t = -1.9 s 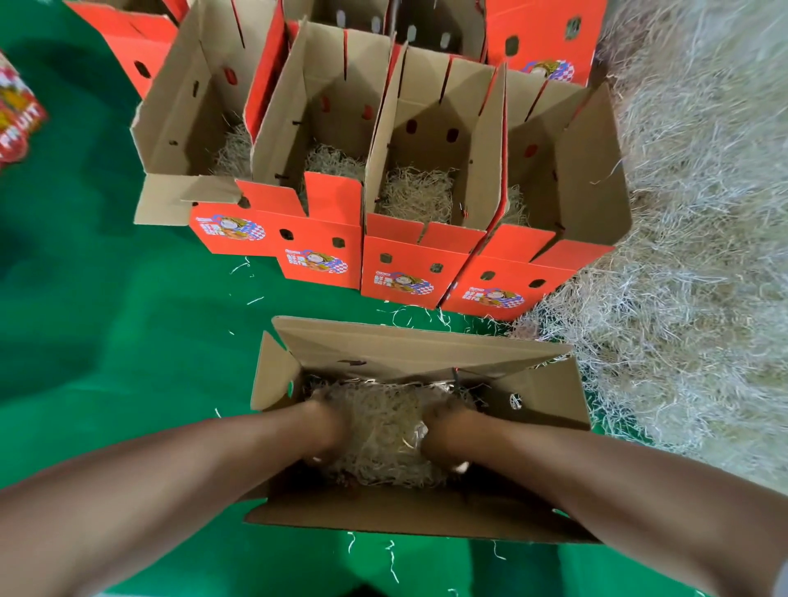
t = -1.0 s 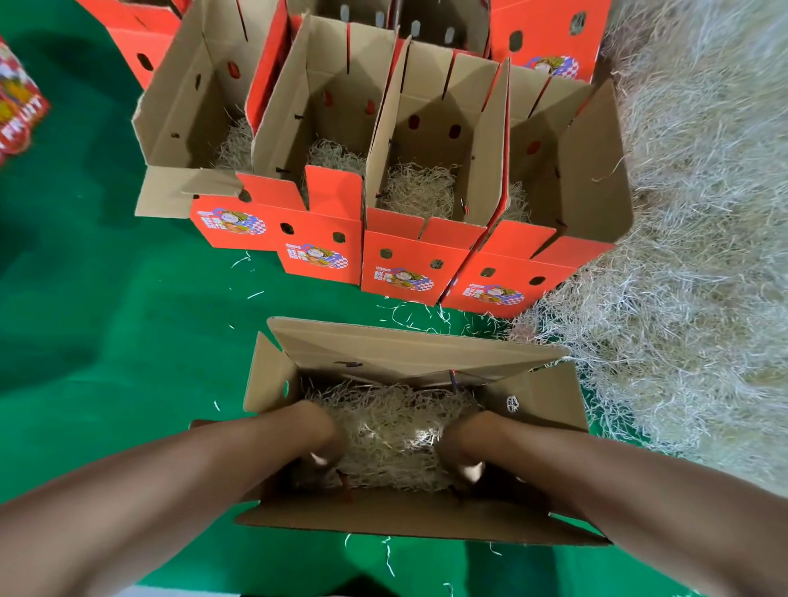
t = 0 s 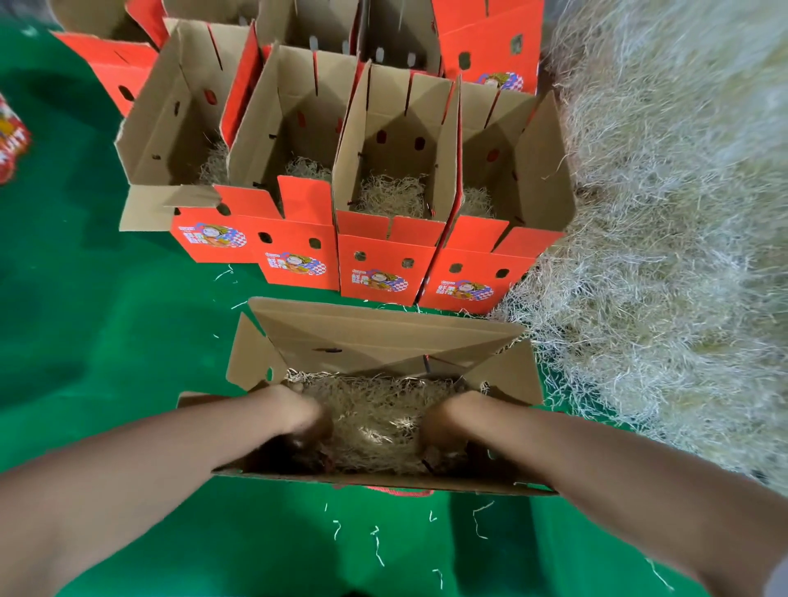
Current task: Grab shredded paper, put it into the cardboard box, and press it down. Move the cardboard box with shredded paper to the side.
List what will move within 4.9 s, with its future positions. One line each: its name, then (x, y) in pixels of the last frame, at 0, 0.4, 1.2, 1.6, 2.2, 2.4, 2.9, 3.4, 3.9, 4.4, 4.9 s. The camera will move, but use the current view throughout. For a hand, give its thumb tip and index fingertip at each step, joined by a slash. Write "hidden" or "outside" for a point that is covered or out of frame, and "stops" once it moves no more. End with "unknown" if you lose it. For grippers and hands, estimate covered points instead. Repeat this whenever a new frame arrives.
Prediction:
red cardboard fruit box: (384, 400) (386, 412) (294, 377) (110, 305) outside outside outside outside outside outside outside
left hand: (302, 437)/(297, 434) (352, 395)/(340, 390) (262, 365)/(221, 357) (27, 254)/outside outside outside outside outside outside outside unknown
right hand: (433, 450)/(437, 444) (431, 339)/(414, 302) (366, 317)/(368, 310) (282, 261)/(265, 230) outside outside outside outside outside outside unknown

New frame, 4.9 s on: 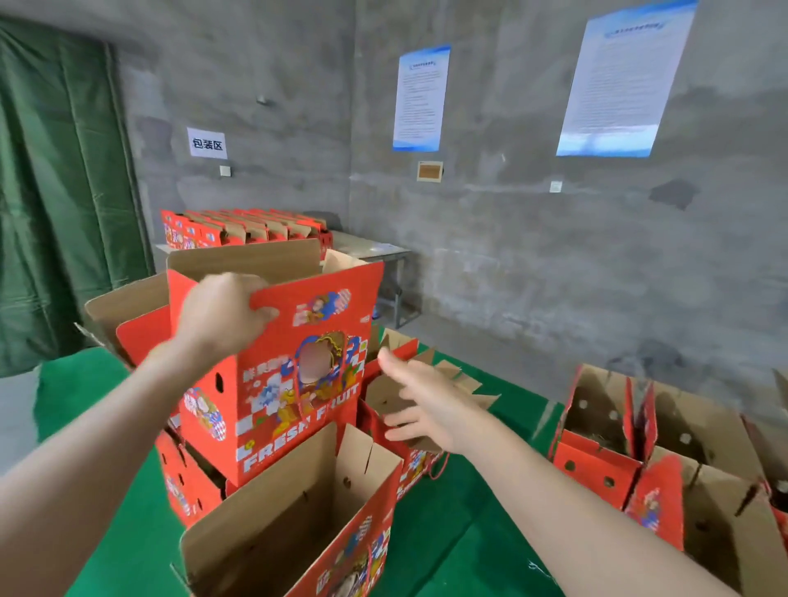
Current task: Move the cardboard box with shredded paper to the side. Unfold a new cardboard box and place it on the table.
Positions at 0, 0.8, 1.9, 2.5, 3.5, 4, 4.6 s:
red cardboard fruit box: (281, 357) (276, 308) (750, 538) outside outside hidden hidden
red cardboard fruit box: (133, 326) (133, 326) (469, 401) outside (412, 596) (412, 596) hidden
left hand: (268, 310)/(263, 301) (174, 235)/(171, 215) (579, 331)/(568, 343) outside/(481, 593) outside outside unknown
right hand: (374, 351)/(398, 357) (402, 347)/(403, 330) outside outside/(636, 571) outside unknown

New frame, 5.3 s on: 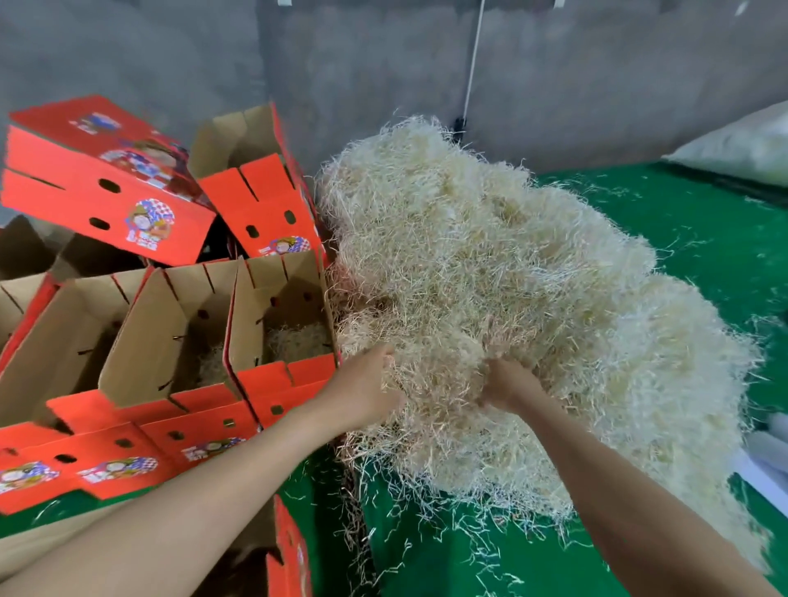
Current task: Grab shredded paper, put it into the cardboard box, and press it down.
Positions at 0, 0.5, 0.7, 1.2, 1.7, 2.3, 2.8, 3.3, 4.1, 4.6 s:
bunch of shredded paper: (431, 375) (404, 324) (394, 318) (367, 315) (404, 315) (389, 311) (370, 275) (354, 284) (409, 333) (390, 253)
left hand: (407, 392)/(398, 339) (405, 338)/(398, 317) (385, 332)/(386, 316) (368, 309)/(361, 295) (433, 343)/(410, 337) (376, 317)/(390, 315) (379, 301)/(384, 297) (345, 280)/(351, 281) (390, 336)/(390, 343) (380, 286)/(384, 275)
right hand: (491, 393)/(483, 360) (448, 325)/(440, 311) (493, 347)/(472, 287) (423, 419)/(423, 376) (434, 294)/(439, 297) (474, 376)/(468, 351) (404, 319)/(433, 215) (445, 385)/(439, 355) (434, 328)/(434, 323) (395, 349)/(387, 355)

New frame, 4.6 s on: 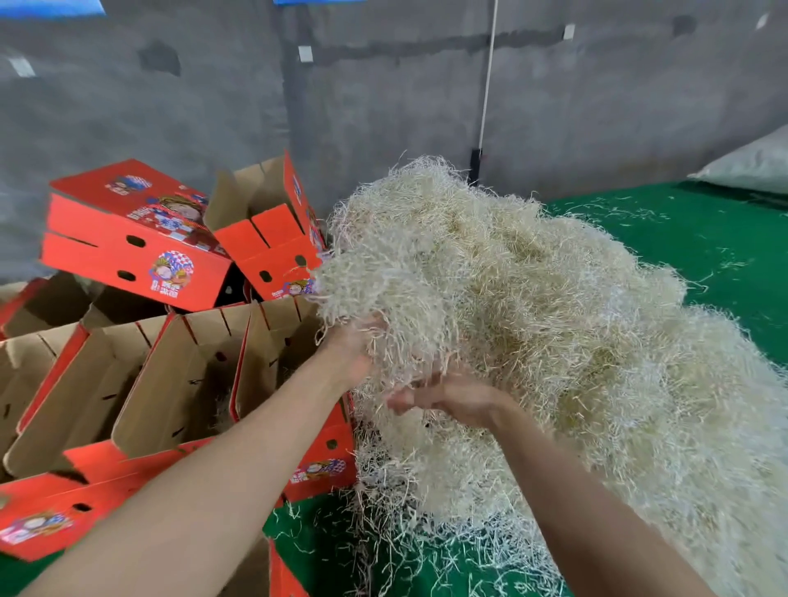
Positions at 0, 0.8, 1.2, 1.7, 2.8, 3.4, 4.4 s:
bunch of shredded paper: (388, 302) (389, 326) (319, 248) (298, 223) outside outside outside
left hand: (380, 334)/(380, 325) (371, 342)/(383, 336) (306, 291)/(307, 284) (253, 265)/(262, 239) outside outside outside
right hand: (397, 399)/(391, 403) (445, 398)/(437, 350) (456, 399)/(455, 406) (361, 309)/(370, 291) outside/(115, 556) outside outside/(204, 590)

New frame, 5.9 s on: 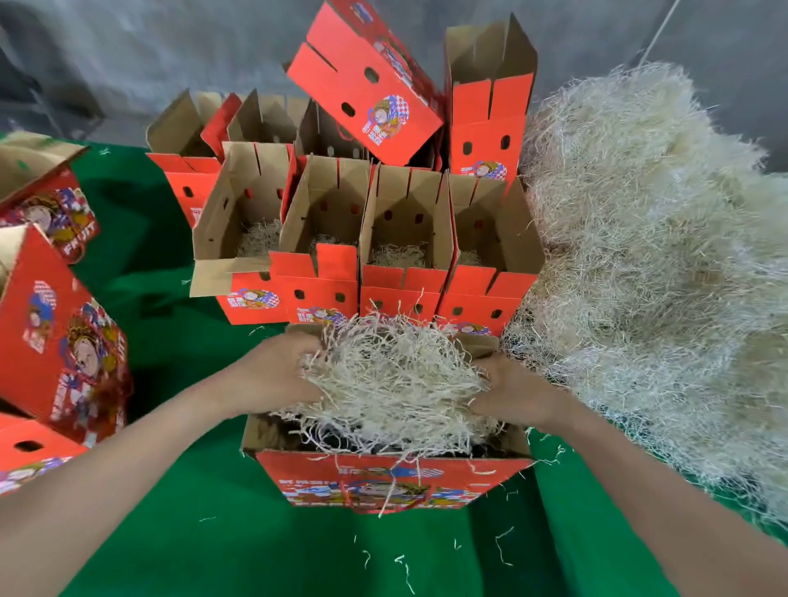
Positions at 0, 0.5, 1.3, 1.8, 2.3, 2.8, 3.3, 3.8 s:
bunch of shredded paper: (392, 388) (390, 407) (386, 403) (383, 395) (398, 396) (397, 400) (394, 395) (402, 384)
left hand: (318, 383)/(326, 342) (352, 400)/(340, 386) (360, 369)/(350, 338) (364, 383)/(355, 359) (370, 372)/(348, 355) (337, 428)/(338, 370) (332, 388)/(331, 355) (347, 376)/(343, 341)
right hand: (468, 404)/(453, 384) (459, 394)/(456, 358) (455, 385)/(467, 386) (458, 346)/(442, 342) (443, 394)/(440, 352) (431, 391)/(431, 391) (422, 394)/(428, 375) (455, 381)/(456, 383)

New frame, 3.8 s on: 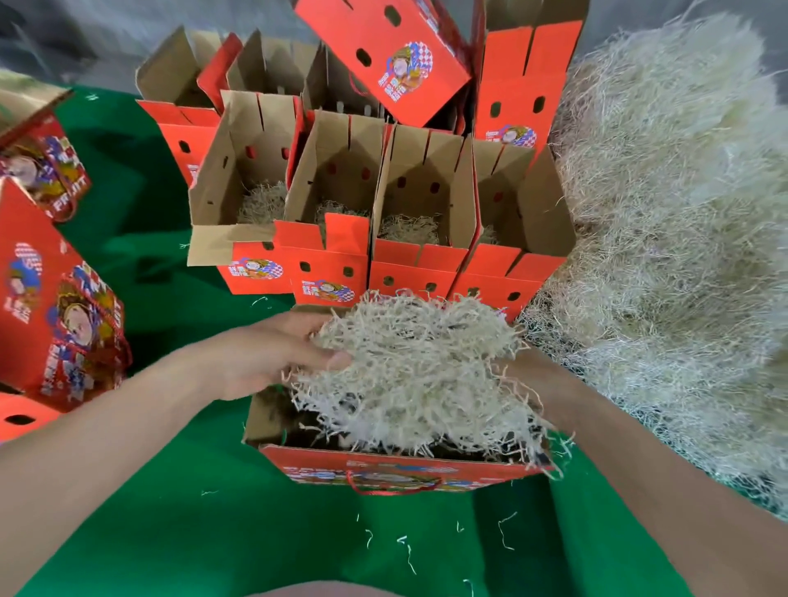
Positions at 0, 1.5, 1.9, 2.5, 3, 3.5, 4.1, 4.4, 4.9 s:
bunch of shredded paper: (416, 375) (394, 408) (394, 429) (384, 426) (387, 426) (382, 442) (384, 439) (387, 440) (379, 442)
left hand: (359, 371)/(353, 324) (344, 392)/(324, 398) (373, 416)/(358, 416) (329, 418)/(323, 410) unknown
right hand: (473, 374)/(474, 375) (482, 401)/(475, 408) (440, 424)/(439, 425) (427, 421)/(410, 417) (433, 454)/(412, 442) (413, 408)/(403, 407) (420, 437)/(400, 426) (450, 475)/(445, 466) (449, 480)/(417, 442)

